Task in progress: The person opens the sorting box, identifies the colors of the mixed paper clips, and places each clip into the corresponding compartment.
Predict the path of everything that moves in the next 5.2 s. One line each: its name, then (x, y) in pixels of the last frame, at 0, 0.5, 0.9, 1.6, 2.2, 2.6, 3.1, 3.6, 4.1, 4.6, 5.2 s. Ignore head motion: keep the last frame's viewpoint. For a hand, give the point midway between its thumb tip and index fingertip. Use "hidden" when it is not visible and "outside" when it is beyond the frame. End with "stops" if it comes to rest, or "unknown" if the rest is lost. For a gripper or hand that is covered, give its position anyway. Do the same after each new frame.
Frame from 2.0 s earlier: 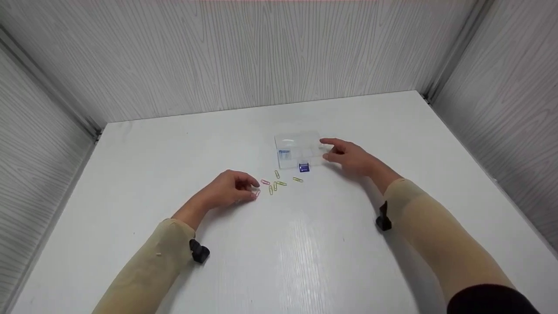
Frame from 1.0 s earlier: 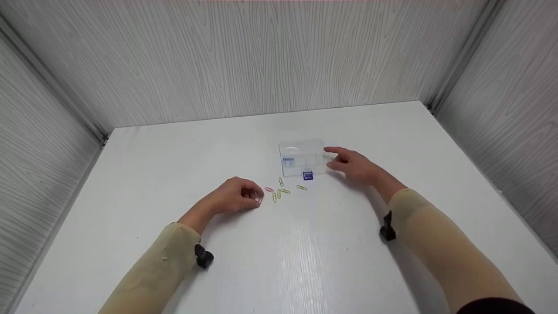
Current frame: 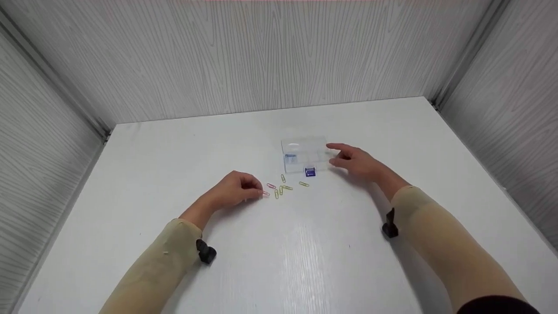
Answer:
pink paper clip: (265, 193) (274, 174) (286, 151) (301, 146) (302, 155) stops
left hand: (259, 188) (267, 169) (280, 147) (295, 142) (293, 142) (280, 140) (263, 162) (263, 177) (263, 179) stops

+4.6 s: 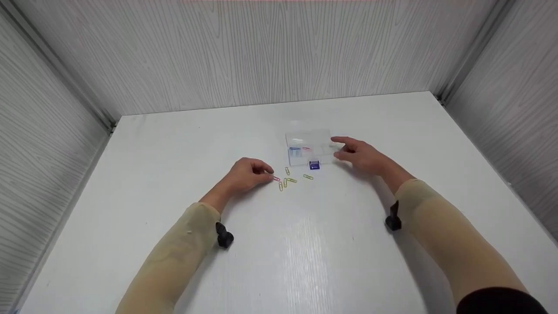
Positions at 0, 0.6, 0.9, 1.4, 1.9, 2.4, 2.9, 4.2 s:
pink paper clip: (276, 179) (277, 178) (276, 178) (277, 173) (292, 149) (304, 140) (306, 151) (306, 151)
left hand: (269, 172) (270, 173) (270, 174) (271, 169) (284, 145) (297, 136) (298, 135) (275, 178)

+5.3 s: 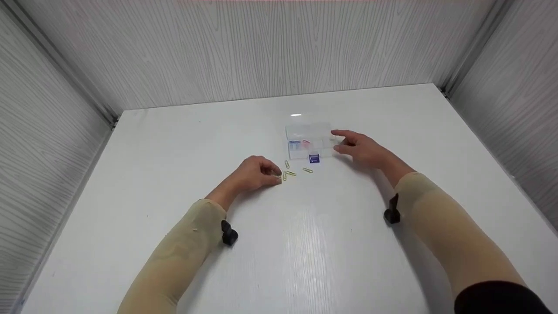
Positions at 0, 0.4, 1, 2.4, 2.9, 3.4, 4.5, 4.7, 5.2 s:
yellow paper clip: (281, 180) (281, 181) (283, 180) (298, 146) stops
left hand: (277, 174) (276, 174) (275, 174) (291, 141) (289, 142) (276, 157) (280, 167) stops

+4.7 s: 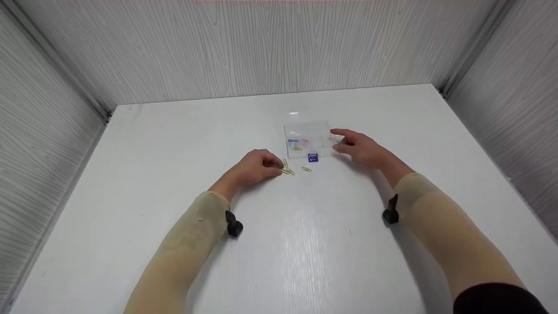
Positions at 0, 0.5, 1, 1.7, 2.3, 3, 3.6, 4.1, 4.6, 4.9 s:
yellow paper clip: (285, 172) (285, 172) (285, 172) (285, 161) (298, 145) (298, 151) stops
left hand: (278, 166) (278, 167) (277, 167) (279, 157) (291, 140) (281, 144) (281, 157) stops

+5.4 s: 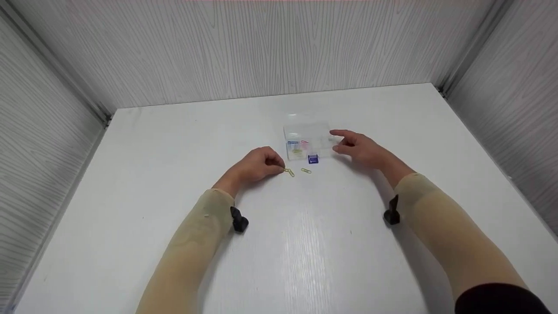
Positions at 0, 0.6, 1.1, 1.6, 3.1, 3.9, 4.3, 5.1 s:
yellow paper clip: (288, 169) (287, 170) (287, 170) (287, 160) (297, 151) stops

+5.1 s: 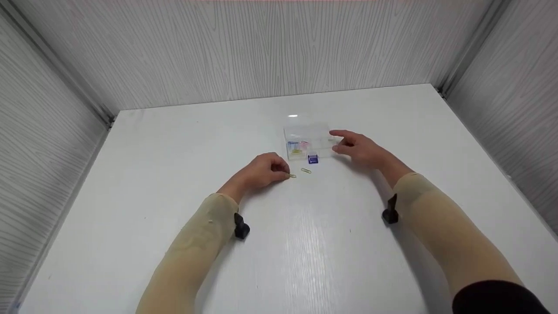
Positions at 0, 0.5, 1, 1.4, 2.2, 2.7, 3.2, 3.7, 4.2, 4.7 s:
yellow paper clip: (292, 176) (291, 175) (291, 166) (299, 150) stops
left hand: (285, 171) (284, 171) (284, 163) (291, 145) (294, 142) (297, 162) (298, 165) stops

